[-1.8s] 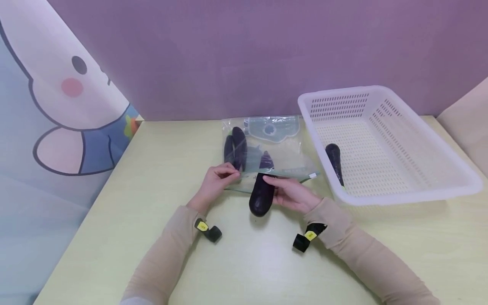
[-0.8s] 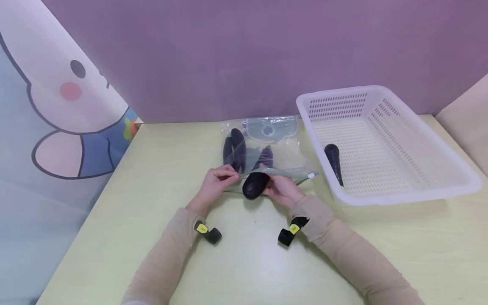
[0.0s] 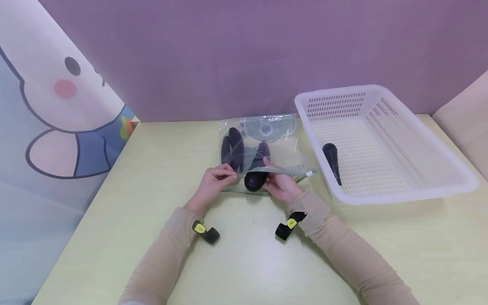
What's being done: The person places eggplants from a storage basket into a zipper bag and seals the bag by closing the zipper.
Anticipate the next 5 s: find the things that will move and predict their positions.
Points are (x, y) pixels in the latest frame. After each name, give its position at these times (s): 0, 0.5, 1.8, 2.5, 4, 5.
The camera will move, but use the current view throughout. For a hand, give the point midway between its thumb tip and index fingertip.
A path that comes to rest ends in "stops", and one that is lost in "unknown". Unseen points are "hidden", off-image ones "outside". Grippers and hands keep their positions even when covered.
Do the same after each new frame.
thick purple eggplant: (258, 167) (255, 166) (252, 153) stops
right hand: (262, 162) (258, 165) (250, 150) (248, 150) (252, 146) (253, 149)

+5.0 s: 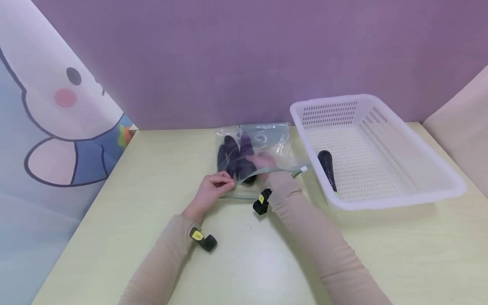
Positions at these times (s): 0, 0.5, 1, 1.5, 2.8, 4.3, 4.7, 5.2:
right hand: (250, 155) (247, 159) (249, 156) (250, 157) (258, 185) (268, 180) (276, 175) (289, 167)

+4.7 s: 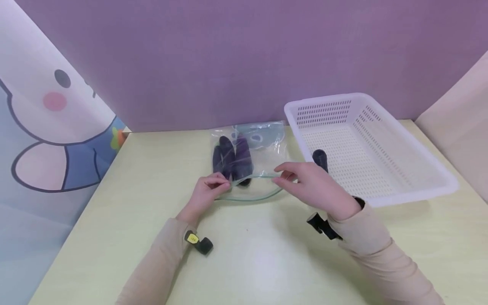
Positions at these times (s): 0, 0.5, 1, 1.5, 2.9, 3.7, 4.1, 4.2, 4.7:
right hand: (273, 177) (285, 168) (300, 154) (310, 145) (319, 163) (319, 170) stops

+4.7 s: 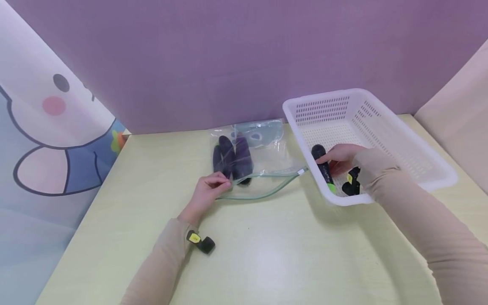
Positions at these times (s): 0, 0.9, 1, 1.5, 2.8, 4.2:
dark eggplant with bright green stem: (323, 167) (322, 161) (323, 159) (326, 153) (323, 141) hidden
right hand: (317, 166) (316, 157) (317, 154) (317, 147) (316, 131) unknown

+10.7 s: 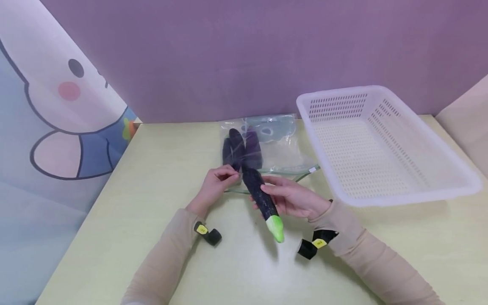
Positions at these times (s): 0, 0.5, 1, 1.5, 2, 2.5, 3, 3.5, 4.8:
dark eggplant with bright green stem: (263, 202) (264, 201) (264, 191) (268, 182) (267, 171) (263, 168) (264, 165) (265, 158) (266, 151)
right hand: (255, 185) (257, 186) (260, 177) (265, 171) (269, 159) (267, 156) (266, 153) (263, 145) (265, 142)

